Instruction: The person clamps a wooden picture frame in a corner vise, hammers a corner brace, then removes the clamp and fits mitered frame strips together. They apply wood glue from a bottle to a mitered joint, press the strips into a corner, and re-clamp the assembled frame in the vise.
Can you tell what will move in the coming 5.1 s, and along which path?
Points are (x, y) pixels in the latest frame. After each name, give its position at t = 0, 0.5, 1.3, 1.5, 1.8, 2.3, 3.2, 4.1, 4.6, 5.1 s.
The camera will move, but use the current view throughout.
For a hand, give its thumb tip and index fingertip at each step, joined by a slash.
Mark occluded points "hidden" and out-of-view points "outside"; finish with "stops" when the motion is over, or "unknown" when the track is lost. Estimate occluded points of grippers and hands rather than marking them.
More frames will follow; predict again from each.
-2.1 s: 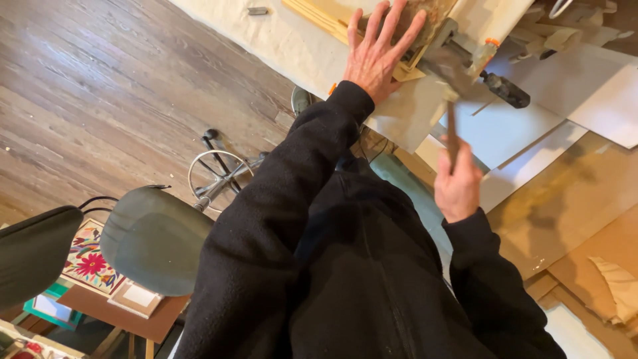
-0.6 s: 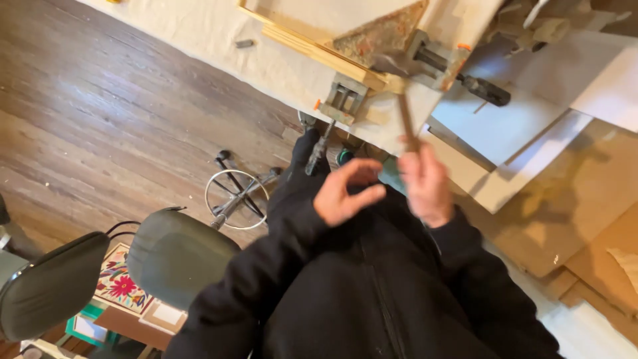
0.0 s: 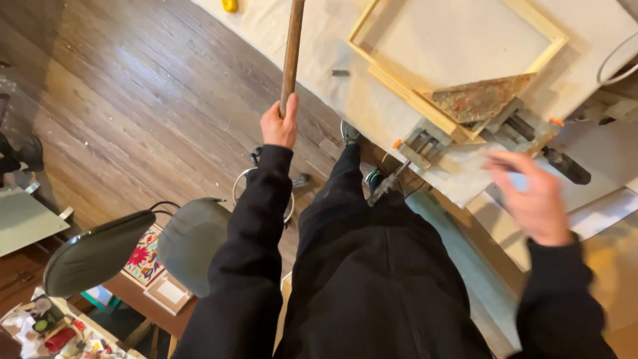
wooden-handled hammer: (295, 35) (291, 36) (284, 24) stops
wooden picture frame: (457, 45) (457, 45) (457, 45) (457, 45) (457, 45) (457, 45) (457, 45) (457, 45) (457, 45) (504, 23)
mottled triangular slab: (478, 100) (478, 100) (478, 100) (478, 100) (478, 100) (478, 100) (478, 100) (489, 91) (474, 57) (434, 52)
black vise screw handle: (567, 167) (577, 182) (578, 180) (581, 175) (589, 179) (593, 180) (593, 181) (581, 169) stops
black vise screw handle: (383, 189) (383, 189) (401, 195) (400, 195) (407, 197) (393, 203) (387, 202) (381, 197) stops
left hand: (294, 96)/(292, 112) (312, 109)/(295, 104) (408, 197)/(388, 203) (411, 195)/(401, 200) (408, 204)/(393, 192) (385, 190)/(403, 202) (381, 196)/(400, 214) (470, 118)/(485, 60) (463, 78)/(483, 24) (437, 93)/(443, 63)
right hand: (494, 170)/(492, 155) (595, 174)/(585, 175) (575, 171)/(584, 182) (586, 174)/(587, 177) (607, 170)/(581, 186) (585, 192)/(599, 179) (586, 191)/(607, 181) (601, 171)/(621, 165) (567, 75)/(575, 67) (581, 42)/(606, 20)

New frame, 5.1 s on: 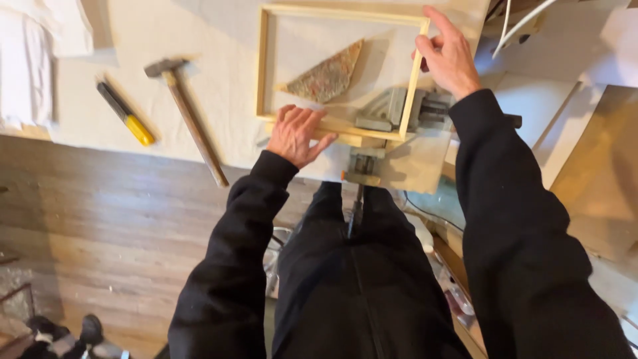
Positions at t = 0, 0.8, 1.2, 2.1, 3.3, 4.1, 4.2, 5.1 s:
wooden picture frame: (341, 70) (306, 85) (306, 151) (260, 177) (152, 64) outside outside outside
left hand: (334, 137)/(323, 111) (208, 191)/(167, 160) (245, 280)/(211, 265) (224, 322)/(177, 339) outside outside outside outside
right hand: (421, 33)/(431, 3) (439, 35)/(435, 57) (305, 230)/(297, 165) (328, 353)/(332, 326) (298, 212)/(282, 155) (228, 94)/(209, 51) (220, 81)/(223, 45) outside

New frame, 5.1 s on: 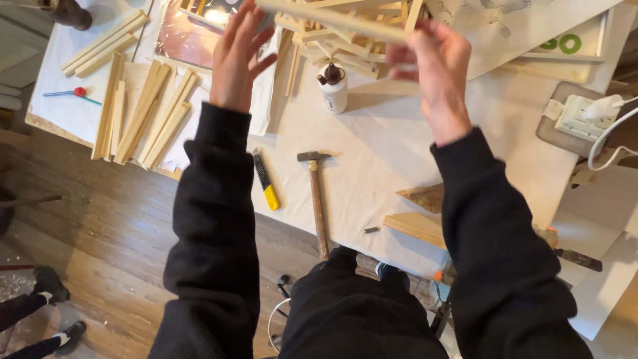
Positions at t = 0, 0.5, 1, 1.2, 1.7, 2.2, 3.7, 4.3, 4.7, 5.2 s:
wooden picture frame: (337, 18) (352, 3) hidden hidden hidden hidden hidden hidden hidden hidden
yellow and black utility knife: (265, 181) (265, 181) (265, 181) (267, 163) (386, 205) (562, 321) (538, 309) (550, 299) (581, 297) (570, 289)
left hand: (250, 25)/(248, 2) (239, 122)/(248, 110) (269, 174)/(265, 175) (287, 181)/(264, 172) (361, 223)/(367, 216) (501, 308)/(506, 288) (470, 265)/(481, 245) stops
right hand: (410, 29)/(403, 24) outside (423, 97)/(415, 96) (427, 165)/(422, 163) (437, 271)/(432, 264) (522, 300)/(535, 289) (509, 289)/(514, 277) (524, 278)/(532, 270) (544, 277)/(548, 266) (534, 271)/(533, 259)

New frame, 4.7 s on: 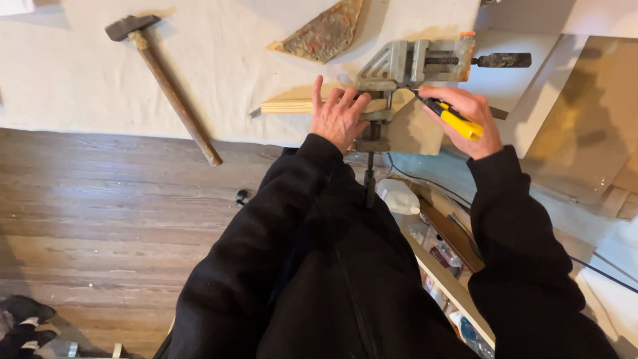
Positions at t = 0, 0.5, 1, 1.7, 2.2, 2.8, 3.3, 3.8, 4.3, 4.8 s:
yellow and black utility knife: (449, 116) (441, 111) (442, 110) (442, 119) (430, 128) (455, 137) (431, 154) (407, 164) (185, 219) (122, 140)
left hand: (363, 123)/(367, 97) (363, 125)/(367, 99) (364, 124)/(368, 96) (363, 125)/(367, 98) (362, 123)/(366, 97) (363, 126)/(365, 96) (359, 164)/(362, 160) (265, 216)/(265, 216) (208, 218)/(208, 195) (143, 158)/(102, 139)
right hand: (424, 108)/(425, 93) (416, 105)/(412, 91) (416, 103)/(411, 88) (419, 110)/(413, 95) (421, 115)/(408, 98) (421, 124)/(425, 109) (395, 162)/(393, 151) (367, 184)/(362, 165) (206, 235)/(165, 226) (236, 201)/(226, 189)

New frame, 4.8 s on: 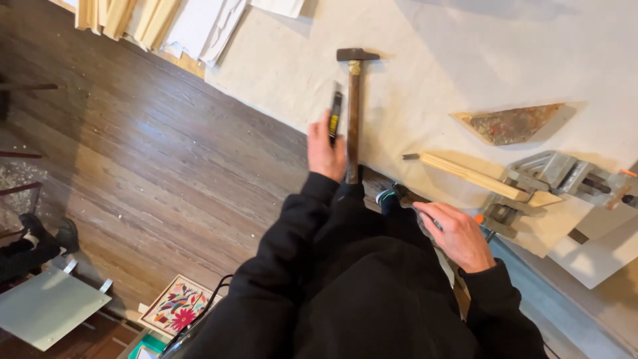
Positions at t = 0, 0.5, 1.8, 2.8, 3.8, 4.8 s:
long mitered wooden strip: hidden hidden (400, 75) (385, 42) (390, 73) (510, 202)
short mitered wooden strip: hidden hidden (395, 80) (410, 112) (410, 112) (427, 140)
long mitered wooden strip: hidden hidden (411, 61) (403, 95) stops
short mitered wooden strip: hidden hidden (395, 101) (412, 108) stops
left hand: (339, 138)/(326, 109) (209, 26)/outside (384, 127)/(386, 102) (379, 93)/(373, 86) (397, 122)/(386, 123) (387, 181)/(396, 146)
right hand: (422, 218)/(418, 203) (427, 205)/(422, 192) (426, 186)/(424, 175) (437, 185)/(437, 174) (424, 182)/(426, 168) (557, 204)/(556, 198)

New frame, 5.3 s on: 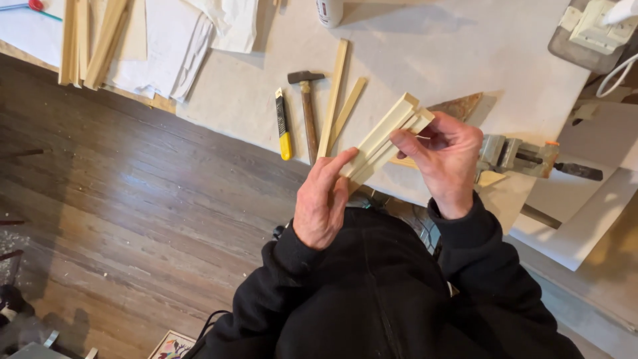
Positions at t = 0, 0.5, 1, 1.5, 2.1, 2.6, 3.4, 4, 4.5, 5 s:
long mitered wooden strip: (365, 168) (352, 177) (358, 179) (362, 180) (361, 182) (359, 182) (263, 230) (248, 252) (259, 245) (267, 246)
short mitered wooden strip: (379, 135) (380, 141) (390, 140) (391, 141) (390, 145) (388, 146) (266, 192) (255, 207) (274, 213) (286, 217)
white glue bottle with brown nozzle: (330, 11) (330, 11) (330, 11) (330, 11) (330, 11) (330, 11) (330, 11) (342, 26) (421, 33) (402, 91)
left hand: (339, 185)/(351, 149) (383, 175)/(372, 139) (385, 176)/(385, 146) (389, 175)/(386, 147) (387, 177)/(386, 150) (382, 175)/(382, 152) (282, 207)/(264, 189) (271, 224)/(254, 205) (290, 229)/(279, 207) (301, 238)/(292, 212)
right hand: (394, 133)/(400, 119) (391, 141)/(391, 127) (403, 139)/(408, 123) (404, 142)/(411, 131) (404, 146)/(412, 135) (407, 141)/(409, 135) (342, 47)/(333, 62) (350, 10)/(330, 15) (475, 23)/(427, 14) (418, 97)/(389, 61)

